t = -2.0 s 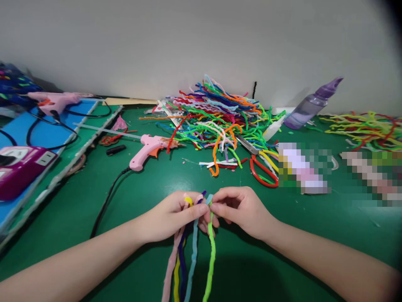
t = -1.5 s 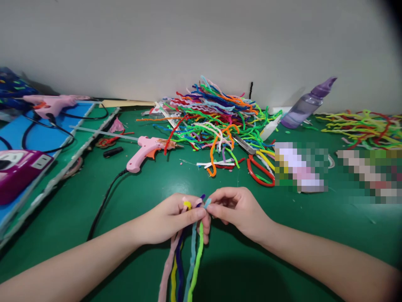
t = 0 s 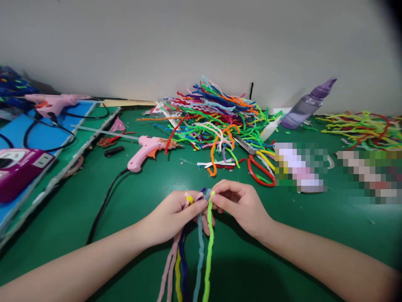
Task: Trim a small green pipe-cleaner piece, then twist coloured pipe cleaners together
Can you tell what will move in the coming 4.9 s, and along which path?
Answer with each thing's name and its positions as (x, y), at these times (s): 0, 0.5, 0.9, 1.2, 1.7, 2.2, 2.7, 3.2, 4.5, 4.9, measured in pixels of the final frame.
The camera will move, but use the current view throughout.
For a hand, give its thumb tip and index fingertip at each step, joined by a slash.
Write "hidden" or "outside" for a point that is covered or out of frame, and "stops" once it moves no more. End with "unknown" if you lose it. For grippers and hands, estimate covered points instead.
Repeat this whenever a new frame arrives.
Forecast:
bunch of coloured pipe cleaners: (190, 242) (188, 240) (188, 242) (189, 244) (187, 244) (179, 232) (176, 230) (178, 228) (185, 242) (182, 241)
orange pipe cleaner: (213, 149) (213, 149) (213, 149) (213, 149) (213, 149) (213, 149) (213, 149) (201, 168) (203, 207) (201, 206)
left hand: (212, 202)/(213, 220) (211, 204)/(205, 223) (213, 208)/(209, 221) (212, 206)/(209, 226) (212, 208)/(204, 230) (197, 185)/(201, 198) (190, 180)/(193, 190) (189, 179)/(193, 190) (206, 207)/(207, 225) (202, 202)/(205, 217)
right hand: (213, 199)/(212, 199) (211, 199)/(212, 199) (212, 200)/(214, 201) (211, 201)/(211, 200) (209, 205)/(207, 205) (222, 181)/(216, 178) (218, 182)/(210, 172) (226, 205)/(212, 204) (229, 172)/(228, 153) (221, 191)/(213, 166)

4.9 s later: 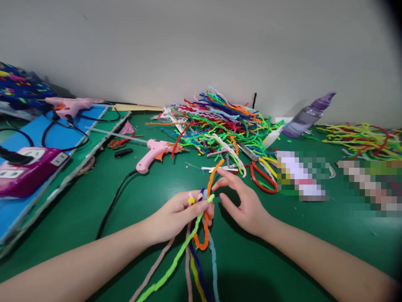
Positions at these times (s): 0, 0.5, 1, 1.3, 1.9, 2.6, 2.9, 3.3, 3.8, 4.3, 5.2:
bunch of coloured pipe cleaners: (190, 240) (187, 231) (187, 230) (185, 230) (183, 230) (183, 220) stops
orange pipe cleaner: (207, 208) (228, 200) (237, 182) (239, 175) (217, 200) (200, 198) (204, 180) (203, 179) (203, 184) (207, 191) (210, 186)
left hand: (209, 204)/(212, 218) (202, 187)/(210, 198) (200, 186)/(201, 198) (198, 182)/(198, 195) (201, 189)/(202, 191) (185, 171)/(186, 178) (185, 173)/(186, 177) (182, 170)/(183, 176) (182, 171)/(182, 179) (188, 174)/(188, 183) (190, 175)/(191, 182)
right hand: (226, 195)/(220, 171) (231, 199)/(230, 192) (236, 180)/(242, 161) (234, 182)/(241, 158) (214, 207)/(209, 208) (220, 220)/(209, 221) (227, 212)/(217, 205) (244, 166)/(231, 172) (246, 166)/(239, 166) (245, 167)/(243, 164) (253, 161)/(256, 159)

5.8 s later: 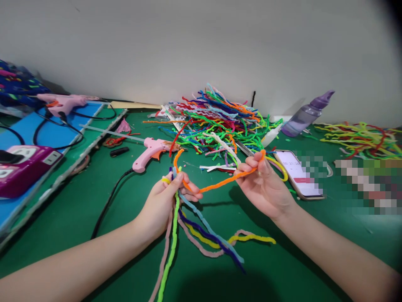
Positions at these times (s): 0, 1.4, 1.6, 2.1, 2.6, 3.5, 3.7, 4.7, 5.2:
bunch of coloured pipe cleaners: (180, 221) (180, 221) (185, 229) (195, 244) (201, 236) (220, 256) (230, 251) (233, 249) (235, 248)
orange pipe cleaner: (210, 188) (245, 230) (223, 240) (216, 257) (217, 256) (251, 288) (263, 278) hidden hidden
pink hot glue gun: (153, 148) (153, 148) (153, 148) (153, 148) (153, 148) (153, 148) (152, 147) (132, 131) (138, 137)
left hand: (187, 174)/(188, 181) (189, 176)/(193, 180) (195, 181)/(199, 189) (211, 196)/(219, 197) (218, 178)/(223, 172) (222, 194)/(215, 194) (233, 190)/(226, 192) unknown
right hand: (261, 162)/(259, 156) (243, 162)/(240, 163) (218, 195)/(218, 196) (212, 206)/(209, 203) (210, 184)/(207, 184) (167, 173)/(161, 178) (146, 167)/(144, 170) (122, 141)/(121, 143) (114, 153)/(109, 160)

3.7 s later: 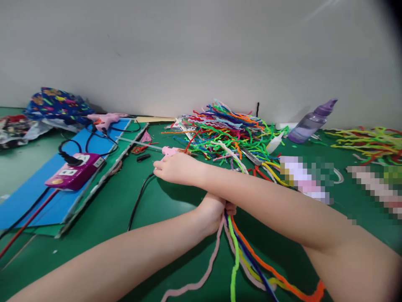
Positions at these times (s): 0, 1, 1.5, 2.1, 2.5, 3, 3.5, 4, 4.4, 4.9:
bunch of coloured pipe cleaners: (231, 237) (235, 237) (236, 237) (231, 220) (234, 225) (233, 221) (233, 222) (233, 222) (230, 218) (231, 203)
orange pipe cleaner: (258, 258) hidden hidden (254, 232) (257, 244) (252, 240) (253, 241) (252, 242) (249, 235) (254, 213)
pink hot glue gun: (170, 154) (154, 141) (159, 146) stops
right hand: (166, 169)/(164, 172) (148, 149)/(147, 150) (144, 158)/(140, 163) (248, 178)/(245, 170) (216, 159)/(209, 160) (209, 151)/(207, 151) (207, 146)/(206, 148) (210, 145)/(206, 147) (249, 150)/(241, 147) (247, 174)/(241, 174)

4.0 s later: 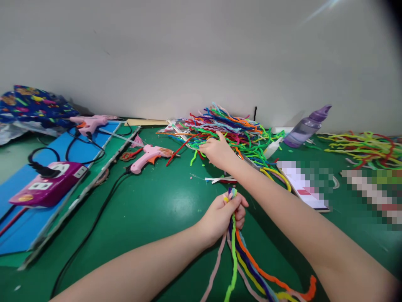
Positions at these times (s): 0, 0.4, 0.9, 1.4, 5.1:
bunch of coloured pipe cleaners: (234, 242) (232, 238) (232, 219) (233, 219) (244, 250)
orange pipe cleaner: (258, 268) (254, 259) (258, 232) (259, 233) (268, 270)
left hand: (244, 196)/(245, 206) (238, 188)/(242, 195) (232, 171)/(239, 179) (235, 174)/(242, 179) unknown
right hand: (207, 152)/(202, 154) (251, 161)/(242, 157) (247, 185)/(241, 185) (232, 202)/(230, 213) (227, 223)/(227, 237)

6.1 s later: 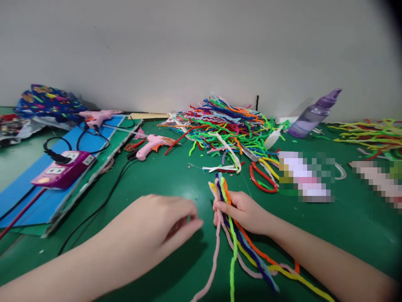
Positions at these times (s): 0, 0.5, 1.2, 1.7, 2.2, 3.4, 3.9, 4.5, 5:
bunch of coloured pipe cleaners: (232, 230) (234, 224) (232, 217) (234, 220) (237, 216) (217, 194) (216, 190) (214, 189) (214, 193)
orange pipe cleaner: (254, 248) (253, 241) (247, 232) (250, 235) (249, 223) (229, 203) (230, 197) (224, 199) (218, 200)
left hand: (196, 224)/(186, 230) (217, 155)/(225, 166) (226, 182)/(227, 193) (232, 181)/(237, 187) (237, 169)/(241, 181) (221, 159)/(224, 172) (218, 157)/(219, 169) (221, 160)/(216, 175) (226, 171)/(222, 186)
right hand: (218, 203)/(217, 219) (221, 194)/(220, 203) (221, 194)/(218, 213) (219, 195)/(218, 210) (226, 186)/(220, 203) (207, 180)/(218, 191) (211, 175)/(225, 185) (223, 163)/(222, 168) (220, 164)/(218, 170)

